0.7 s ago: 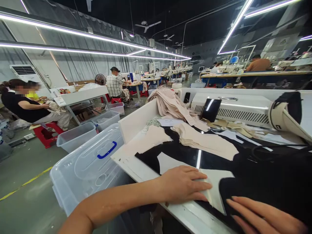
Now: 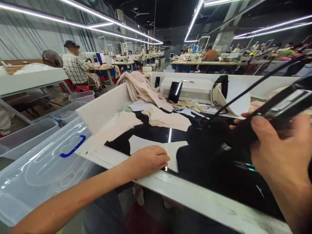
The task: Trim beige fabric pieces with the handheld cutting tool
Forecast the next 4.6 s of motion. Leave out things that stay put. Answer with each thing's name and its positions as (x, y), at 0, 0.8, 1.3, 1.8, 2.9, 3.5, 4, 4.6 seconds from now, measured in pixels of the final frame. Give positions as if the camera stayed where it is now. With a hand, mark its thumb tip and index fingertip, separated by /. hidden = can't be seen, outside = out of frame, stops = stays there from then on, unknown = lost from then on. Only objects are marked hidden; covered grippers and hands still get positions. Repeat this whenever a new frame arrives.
black handheld cutting tool: (278, 117) (257, 137) (248, 136) (248, 134) (252, 135) (251, 134) (246, 135) (242, 136)
left hand: (168, 164)/(168, 161) (174, 168)/(172, 173) (177, 169)/(175, 171) (178, 172)/(177, 171) (179, 169)/(176, 170) (178, 168)/(177, 171) (174, 170)/(178, 168) (174, 171)/(177, 169)
right hand: (247, 116)/(264, 110) (217, 145)/(233, 141) (213, 141)/(229, 137) (216, 139)/(232, 137) (217, 139)/(238, 134) (218, 138)/(238, 134) (212, 141)/(235, 135) (212, 139)/(234, 131)

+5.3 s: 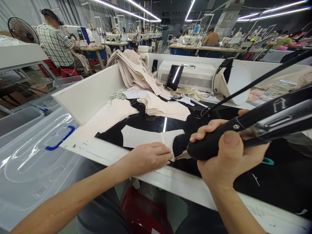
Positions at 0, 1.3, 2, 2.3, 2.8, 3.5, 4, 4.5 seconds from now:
black handheld cutting tool: (256, 124) (299, 106) (258, 100) (258, 100) (264, 102) (269, 106) (265, 101) (251, 101)
beige fabric piece: (153, 139) (151, 146) (147, 146) (147, 146) (147, 145) (150, 146) stops
left hand: (170, 162)/(173, 159) (168, 161)/(170, 157) (178, 150)/(180, 145) (178, 150)/(180, 145) (178, 151)/(181, 145) (173, 150)/(174, 149) (174, 150)/(175, 151) (176, 150)/(176, 150)
right hand: (215, 126)/(242, 124) (250, 108)/(265, 113) (221, 104)/(234, 106) (224, 102)/(233, 108) (227, 105)/(236, 108) (229, 109)/(240, 114) (227, 104)/(241, 108) (216, 103)/(230, 107)

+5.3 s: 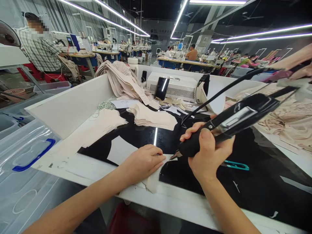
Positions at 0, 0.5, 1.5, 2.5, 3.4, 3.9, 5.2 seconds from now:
black handheld cutting tool: (229, 124) (238, 124) (250, 139) (246, 146) (215, 119) (207, 114) (210, 117)
beige fabric piece: (139, 159) (140, 160) (143, 154) (145, 156) (145, 155) (145, 155) (149, 156)
left hand: (163, 161)/(165, 161) (163, 161)/(165, 160) (147, 159)/(155, 162) (168, 198)/(166, 165) (171, 202)/(168, 166) (169, 202)/(167, 167) (136, 158)/(149, 160)
right hand: (199, 126)/(210, 124) (208, 125)/(222, 123) (207, 138)/(228, 135) (204, 142)/(227, 135) (187, 122)/(202, 119) (182, 117)/(194, 116) (188, 117)/(200, 119)

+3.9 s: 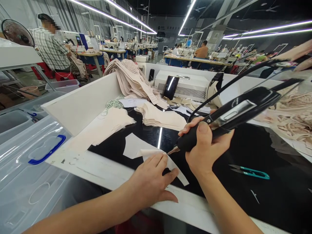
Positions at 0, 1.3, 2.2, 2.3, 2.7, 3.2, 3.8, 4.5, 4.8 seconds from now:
black handheld cutting tool: (229, 116) (230, 120) (300, 152) outside (306, 160) (311, 158) (307, 161) (277, 141) (274, 135)
beige fabric piece: (153, 155) (157, 156) (160, 164) (159, 163) (158, 161) stops
left hand: (178, 205)/(177, 169) (144, 158)/(156, 161) (169, 177)/(175, 184) (174, 184)/(178, 188) (175, 181)/(180, 186) (171, 178)/(179, 179) (168, 177)/(180, 180) stops
right hand: (199, 119)/(211, 118) (204, 118)/(217, 121) (251, 149)/(257, 143) (258, 152)/(267, 143) (248, 158)/(253, 152) (247, 160)/(255, 149) (247, 159)/(260, 143) (229, 140)/(243, 139) (228, 135)/(245, 131)

